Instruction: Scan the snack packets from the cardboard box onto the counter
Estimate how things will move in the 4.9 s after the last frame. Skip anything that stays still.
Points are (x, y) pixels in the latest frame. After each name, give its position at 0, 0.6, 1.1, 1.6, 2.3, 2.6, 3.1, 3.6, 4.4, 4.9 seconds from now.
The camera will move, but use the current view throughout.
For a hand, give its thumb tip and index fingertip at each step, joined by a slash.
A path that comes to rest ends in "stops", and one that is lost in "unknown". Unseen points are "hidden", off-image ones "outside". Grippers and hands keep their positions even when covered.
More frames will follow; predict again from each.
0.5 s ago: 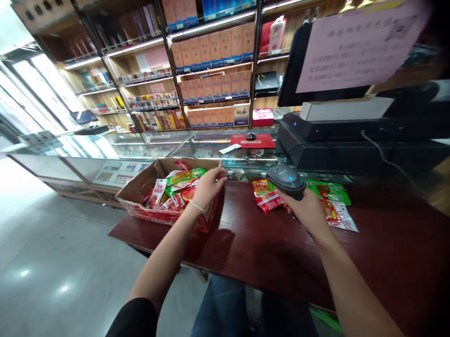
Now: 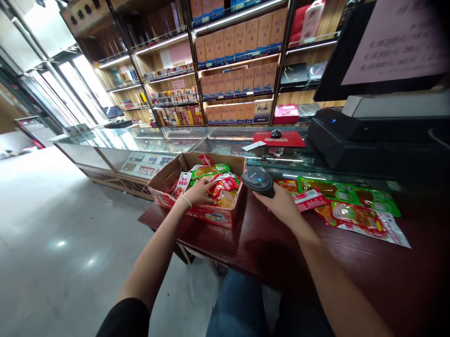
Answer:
gray handheld barcode scanner: (258, 181) (298, 176) (367, 180) (331, 192) (361, 188) (407, 188) (395, 186) (313, 180) (264, 186) (292, 183)
red snack packet: (224, 184) (223, 157) (295, 169) (272, 184) (280, 182) (320, 185) (331, 185) (325, 185) stops
red-edged orange snack packet: (226, 198) (226, 198) (226, 198) (226, 198) (226, 198) (226, 198) (226, 198) (226, 196) (227, 192) (245, 173)
left hand: (215, 202)/(217, 183) (214, 163)/(220, 165) (303, 181)/(296, 179) (287, 188)/(284, 187) (286, 190)/(284, 187) (310, 189)/(312, 188) (319, 188)/(320, 184) (253, 176)/(256, 173) (223, 189)/(219, 189) (235, 169)/(229, 167)
right hand: (255, 193)/(258, 188) (290, 188)/(293, 185) (358, 193)/(368, 189) (326, 202)/(330, 192) (352, 196)/(356, 192) (392, 194)/(394, 192) (380, 195)/(379, 190) (303, 192)/(305, 190) (257, 198)/(262, 197) (284, 194)/(289, 196)

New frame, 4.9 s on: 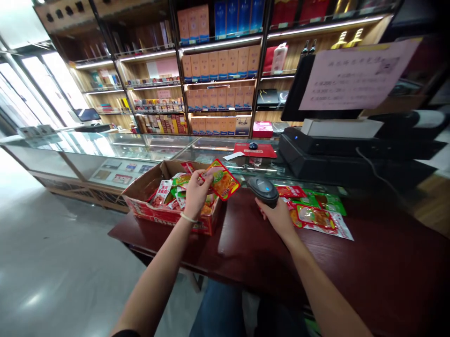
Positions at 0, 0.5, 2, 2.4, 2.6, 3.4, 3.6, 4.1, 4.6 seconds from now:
gray handheld barcode scanner: (263, 189) (310, 194) (325, 196) (353, 198) (380, 202) (321, 185) (307, 181) (251, 181) (261, 184)
red-edged orange snack packet: (222, 180) (264, 200) (264, 193) (297, 200) (319, 210) (310, 207) stops
long green snack packet: (180, 179) (180, 179) (180, 179) (180, 179) (180, 179) (180, 179) (180, 179) (195, 179) (203, 156)
left hand: (213, 176)/(208, 174) (258, 190)/(264, 193) (266, 188)/(262, 184) (306, 205)/(302, 194) (325, 216)/(321, 202) (267, 188)/(269, 180) (217, 180)/(219, 174) (191, 186)/(191, 178) (199, 165)/(199, 162)
right hand: (256, 199)/(261, 201) (299, 201)/(302, 207) (313, 203)/(316, 203) (339, 201)/(344, 206) (361, 203)/(366, 211) unknown

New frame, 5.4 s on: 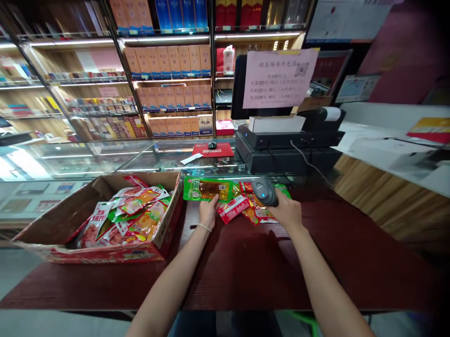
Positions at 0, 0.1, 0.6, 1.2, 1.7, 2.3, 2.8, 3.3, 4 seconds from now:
gray handheld barcode scanner: (264, 191) (257, 195) (244, 210) (277, 189) (282, 187) (238, 189) (200, 191) (204, 195) (236, 189)
long green snack packet: (208, 190) (207, 193) (207, 191) (220, 184) (241, 192) (214, 203) stops
small red-edged orange snack packet: (144, 199) (144, 199) (144, 199) (144, 199) (144, 199) (144, 199) (141, 199) (136, 177) (194, 173)
left hand: (220, 195)/(217, 194) (219, 197)/(215, 197) (217, 197)/(215, 199) (215, 193)/(214, 189) (232, 203)/(232, 196) (199, 194)/(204, 186) (141, 211)/(141, 200) (128, 186)/(132, 185) (191, 184)/(193, 179)
right hand: (266, 202)/(269, 192) (259, 206)/(261, 194) (246, 221)/(246, 206) (272, 200)/(278, 193) (276, 197)/(283, 192) unknown

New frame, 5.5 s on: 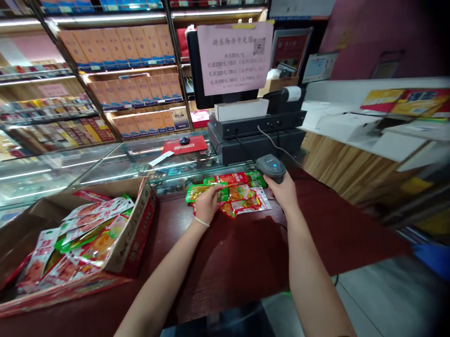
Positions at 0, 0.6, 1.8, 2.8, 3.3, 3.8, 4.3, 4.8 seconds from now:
gray handheld barcode scanner: (271, 167) (282, 165) (157, 206) (220, 182) (217, 191) (217, 193) (210, 206) (217, 196)
small red-edged orange snack packet: (224, 198) (246, 199) (254, 201) stops
red and yellow snack packet: (104, 242) (104, 242) (110, 237) (180, 188) (175, 201) (185, 205) (177, 200) (174, 196)
left hand: (217, 193)/(221, 188) (243, 196)/(244, 190) (102, 230)/(98, 233) (172, 195)/(173, 191) (163, 200)/(176, 205) (177, 205)/(186, 200) (175, 204)/(173, 198) (174, 204)/(172, 193)
right hand: (264, 176)/(269, 175) (274, 174)/(280, 174) (157, 221)/(157, 210) (215, 195)/(219, 188) (214, 203)/(217, 195) (214, 204)/(217, 193) (215, 218)/(213, 200) (218, 208)/(218, 196)

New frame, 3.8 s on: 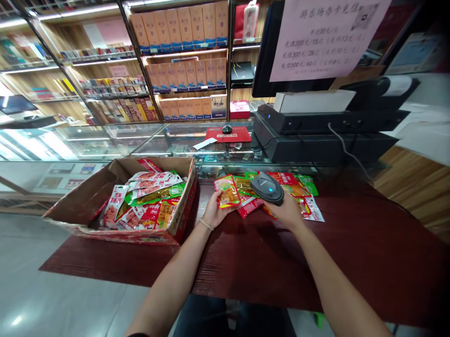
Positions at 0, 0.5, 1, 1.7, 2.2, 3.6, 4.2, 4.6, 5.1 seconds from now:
gray handheld barcode scanner: (266, 188) (255, 200) (264, 192) (275, 181) (215, 166) (261, 167) (266, 190) (268, 191) (320, 176)
red and yellow snack packet: (227, 192) (219, 186) (216, 182) (218, 186) stops
white and red snack packet: (153, 178) (153, 178) (153, 178) (153, 178) (153, 178) (202, 158) (223, 183) (222, 183) (258, 187)
left hand: (224, 190)/(231, 188) (221, 189)/(217, 183) (219, 189)/(218, 178) (234, 192)/(237, 179) (155, 175)/(158, 167) (199, 158)/(199, 158) (225, 186)/(220, 186) (225, 187)/(220, 186) (254, 191)/(257, 188)
right hand: (261, 199)/(264, 188) (260, 213)/(258, 194) (264, 204)/(265, 192) (269, 190)/(272, 179) (213, 182)/(215, 171) (257, 180)/(261, 173) (266, 200)/(271, 188) (267, 201)/(270, 191) (314, 186)/(316, 184)

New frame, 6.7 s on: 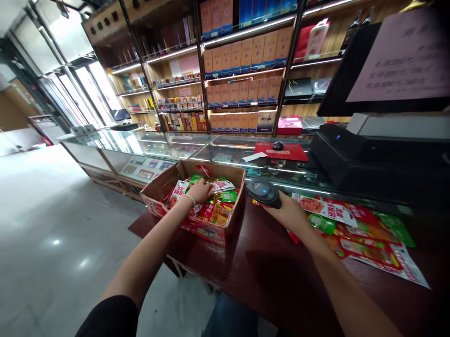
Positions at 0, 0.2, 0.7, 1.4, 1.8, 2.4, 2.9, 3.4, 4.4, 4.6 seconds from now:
gray handheld barcode scanner: (263, 192) (264, 190) (307, 192) (356, 221) (344, 227) (368, 226) (363, 220) (294, 192) (297, 183) (334, 191)
white and red snack packet: (220, 185) (220, 185) (241, 155) (281, 200) (279, 200) (286, 208) (290, 207) (278, 209) stops
white and red snack packet: hidden hidden hidden (226, 190) (226, 190) (226, 190) (226, 190) (226, 190) (221, 159) (255, 171)
left hand: (216, 193)/(213, 190) (215, 190)/(211, 194) (239, 162)/(241, 166) (298, 209)/(290, 210) (292, 208)/(286, 209) (288, 218)/(286, 213) (293, 211)/(294, 206) (232, 181)/(235, 178) (224, 164)/(220, 164) (266, 176)/(260, 177)
right hand: (263, 204)/(264, 191) (264, 203)/(266, 189) (302, 205)/(304, 198) (351, 232)/(355, 220) (339, 238)/(341, 227) (357, 236)/(361, 229) (353, 229)/(360, 220) (288, 205)/(292, 193) (290, 196)/(294, 190) (323, 203)/(327, 196)

